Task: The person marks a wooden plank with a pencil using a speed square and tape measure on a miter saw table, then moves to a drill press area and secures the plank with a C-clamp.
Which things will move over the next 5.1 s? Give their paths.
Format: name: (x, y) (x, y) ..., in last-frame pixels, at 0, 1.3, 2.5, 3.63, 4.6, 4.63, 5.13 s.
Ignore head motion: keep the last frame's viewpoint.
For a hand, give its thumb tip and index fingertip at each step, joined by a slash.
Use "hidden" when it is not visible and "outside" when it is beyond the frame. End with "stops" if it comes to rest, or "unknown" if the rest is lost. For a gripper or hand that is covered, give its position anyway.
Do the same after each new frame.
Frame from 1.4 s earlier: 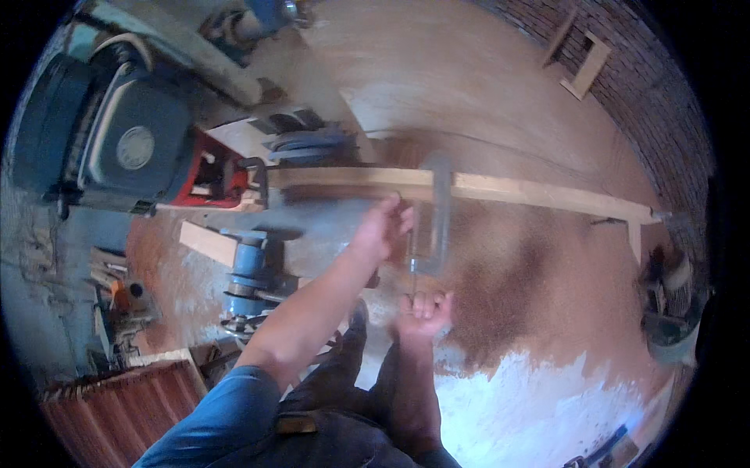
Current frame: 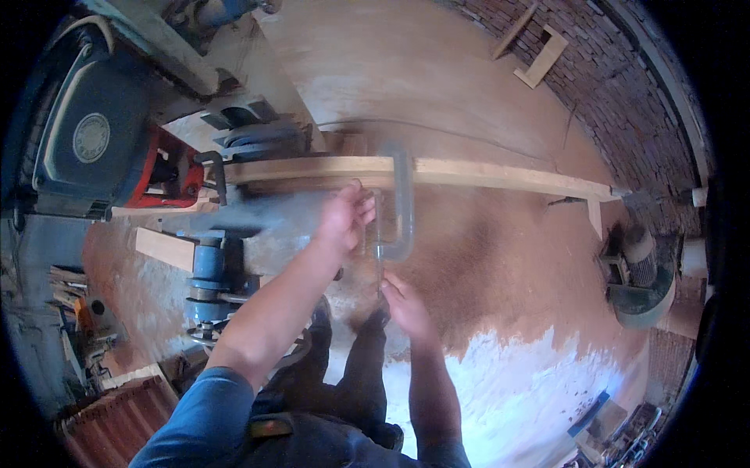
metal C-clamp: (402, 208) (404, 197) (470, 283) (187, 465) (176, 458) (176, 456) (248, 433)
left hand: (354, 183)/(358, 184) (358, 185)/(360, 186) (349, 257)/(361, 271) (251, 437)/(252, 420) (224, 435)/(218, 429) (223, 434)/(218, 428) (289, 415)/(294, 412)
right hand: (379, 283)/(374, 276) (378, 246)/(379, 262) (465, 316)/(462, 311) (275, 433)/(290, 433) (220, 427)/(232, 424) (224, 426)/(234, 419) (293, 432)/(297, 433)

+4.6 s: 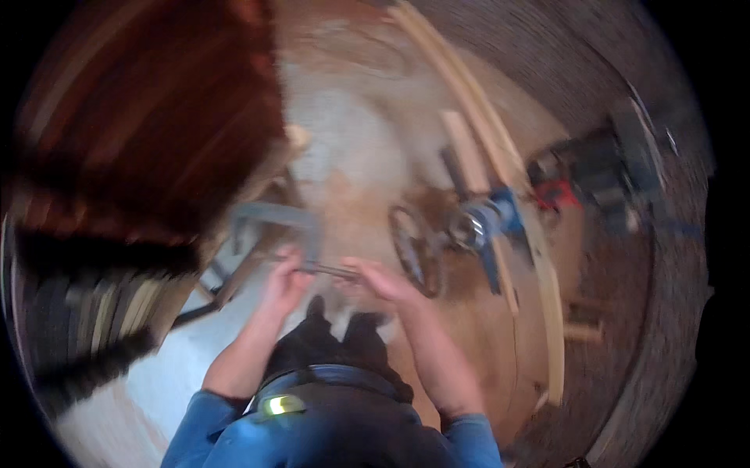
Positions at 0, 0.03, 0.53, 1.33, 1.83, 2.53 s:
metal C-clamp: (281, 222) (281, 220) (361, 294) (443, 314) (434, 278) (434, 278)
left hand: (290, 260)/(287, 248) (287, 258)/(285, 246) (323, 308)/(327, 310) (288, 339)/(284, 336) (289, 332)/(287, 330) (369, 305)/(365, 298)
right hand: (348, 262)/(336, 268) (350, 265)/(340, 267) (341, 326)/(337, 329) (414, 325)/(410, 326) (421, 304)/(420, 304) (435, 369)/(436, 363)

